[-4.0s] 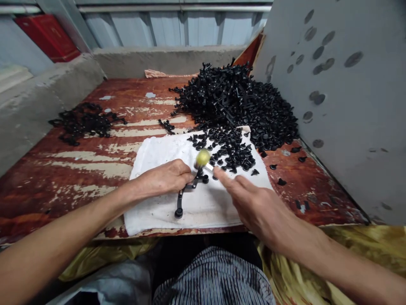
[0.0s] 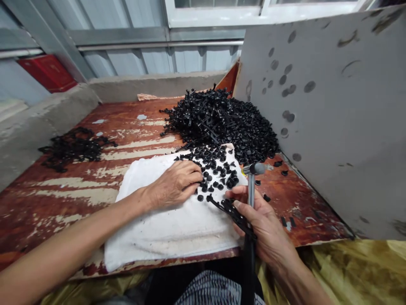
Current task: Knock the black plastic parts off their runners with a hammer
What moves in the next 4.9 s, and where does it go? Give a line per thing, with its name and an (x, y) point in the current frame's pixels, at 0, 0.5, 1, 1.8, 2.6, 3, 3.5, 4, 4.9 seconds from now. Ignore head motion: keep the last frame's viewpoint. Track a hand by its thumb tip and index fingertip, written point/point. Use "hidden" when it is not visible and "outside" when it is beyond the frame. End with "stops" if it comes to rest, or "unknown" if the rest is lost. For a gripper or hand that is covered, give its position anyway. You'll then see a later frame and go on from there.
small hammer with yellow and black tips: (251, 202) (249, 198) (252, 198) (250, 196) (250, 196) (228, 202) (193, 218) (205, 210) (199, 218)
black plastic runner with parts: (233, 213) (228, 213) (232, 212) (231, 209) (233, 210) (187, 218) (153, 237) (131, 205) (133, 183)
left hand: (198, 183)/(202, 185) (172, 185)/(177, 178) (166, 206)/(172, 179) (166, 206)/(168, 178) (178, 218)/(185, 189) (194, 225)/(202, 236) (164, 225)/(163, 234) (150, 203)/(141, 201) (148, 183)/(139, 182)
right hand: (232, 200)/(235, 193) (227, 201)/(234, 192) (230, 198)/(236, 192) (231, 198)/(237, 192) (235, 203)/(240, 194) (204, 209)/(201, 204) (173, 224)/(171, 233) (189, 211)/(192, 214) (193, 228)/(186, 221)

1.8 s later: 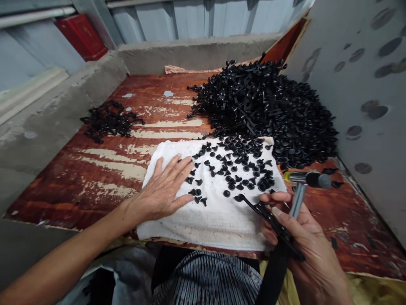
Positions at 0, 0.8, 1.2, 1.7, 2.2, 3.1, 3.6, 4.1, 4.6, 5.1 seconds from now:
small hammer with yellow and black tips: (295, 209) (296, 209) (279, 220) (226, 220) (239, 214) (228, 218) (228, 217) (206, 186) (189, 161) (190, 165)
black plastic runner with parts: (270, 219) (272, 220) (226, 222) (193, 229) (171, 190) (168, 167) (169, 167) (169, 167) (169, 166) (172, 168)
left hand: (190, 193)/(193, 165) (203, 209)/(213, 182) (228, 229)/(231, 239) (196, 222)/(191, 225) (179, 192)/(168, 186) (173, 168)/(166, 166) (173, 167)/(167, 165) (174, 168)/(168, 166) (173, 167)/(167, 166) (175, 167)/(171, 167)
right hand: (270, 207)/(274, 198) (272, 211)/(280, 202) (240, 215)/(241, 212) (203, 221)/(200, 228) (222, 212)/(221, 213) (222, 227)/(211, 215) (222, 228)/(211, 216) unknown

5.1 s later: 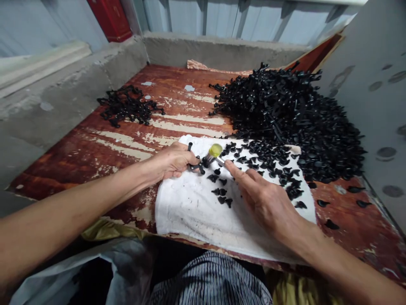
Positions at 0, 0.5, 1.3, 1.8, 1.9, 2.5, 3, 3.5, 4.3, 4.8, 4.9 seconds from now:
small hammer with yellow and black tips: (221, 162) (250, 165) (245, 167) (245, 168) (245, 168) (244, 168) (224, 148) (229, 145) (215, 155) (254, 158) (263, 166)
black plastic runner with parts: (195, 163) (194, 157) (190, 147) (190, 151) (191, 151) (191, 150) (192, 149) (192, 149) (192, 152) (189, 147) (187, 149)
left hand: (198, 163)/(196, 162) (195, 161)/(193, 154) (192, 148)/(192, 144) (193, 150)/(194, 146) (193, 150)/(195, 146) (194, 150)/(194, 146) (195, 150)/(194, 146) (194, 151)/(190, 145) (196, 150)/(192, 145) (190, 150)/(187, 145) (188, 153)/(184, 148)
right hand: (252, 185)/(231, 160) (261, 182)/(246, 156) (255, 182)/(241, 161) (255, 183)/(242, 162) (255, 183)/(241, 161) (254, 184)/(240, 162) (245, 171)/(225, 147) (248, 173)/(228, 146) (241, 174)/(222, 152) (263, 177)/(252, 152) (267, 184)/(258, 159)

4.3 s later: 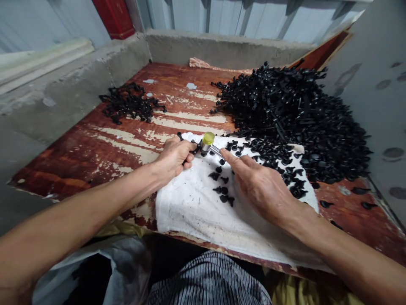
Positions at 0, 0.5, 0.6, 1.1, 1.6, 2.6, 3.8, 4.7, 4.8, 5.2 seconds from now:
small hammer with yellow and black tips: (217, 151) (258, 154) (267, 162) (255, 185) (213, 155) (262, 190) (277, 199) (272, 197) stops
black plastic runner with parts: (193, 148) (191, 143) (189, 144) (181, 161) (187, 155) (217, 183) (200, 159) stops
left hand: (197, 146)/(194, 141) (192, 145)/(189, 140) (189, 148)/(186, 143) (181, 162)/(177, 161) (191, 155)/(187, 150) (208, 182)/(204, 181) (205, 148)/(198, 156) stops
right hand: (243, 171)/(224, 148) (266, 173)/(255, 148) (270, 181)/(261, 155) (269, 208)/(253, 178) (240, 182)/(220, 155) (242, 203)/(237, 200) (267, 210)/(258, 209) (264, 208)/(254, 209) stops

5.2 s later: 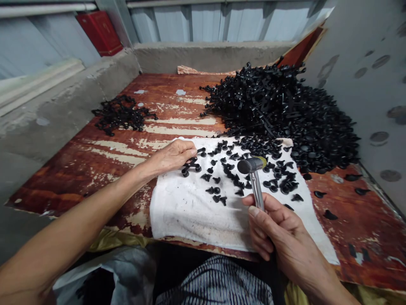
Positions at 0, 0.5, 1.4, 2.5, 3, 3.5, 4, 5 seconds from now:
small hammer with yellow and black tips: (258, 192) (256, 193) (257, 193) (257, 193) (241, 159) (216, 146) (223, 144) (213, 147)
right hand: (250, 202)/(243, 205) (248, 205)/(242, 207) (248, 204)/(241, 206) (248, 204)/(242, 205) (249, 181)/(235, 151) (242, 169)/(222, 144) (244, 168)/(227, 141) (241, 166)/(219, 144)

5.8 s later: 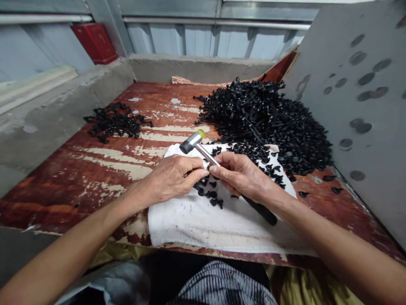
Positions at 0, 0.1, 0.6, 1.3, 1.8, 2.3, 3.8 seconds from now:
small hammer with yellow and black tips: (213, 160) (217, 161) (218, 169) (251, 201) (255, 201) (254, 201) (239, 194)
black plastic runner with parts: (202, 176) (197, 179) (196, 181) (208, 206) (211, 205) (211, 206) (208, 204)
left hand: (203, 170)/(196, 177) (199, 165)/(191, 170) (200, 175)/(191, 190) (211, 204)/(193, 214) (213, 205)/(194, 213) (214, 206)/(194, 213) (207, 204)/(192, 204)
right hand: (208, 166)/(215, 171) (211, 165)/(219, 171) (210, 175)/(216, 179) (263, 215)/(251, 210) (265, 215)/(255, 211) (263, 215)/(255, 211) (268, 227)/(247, 192)

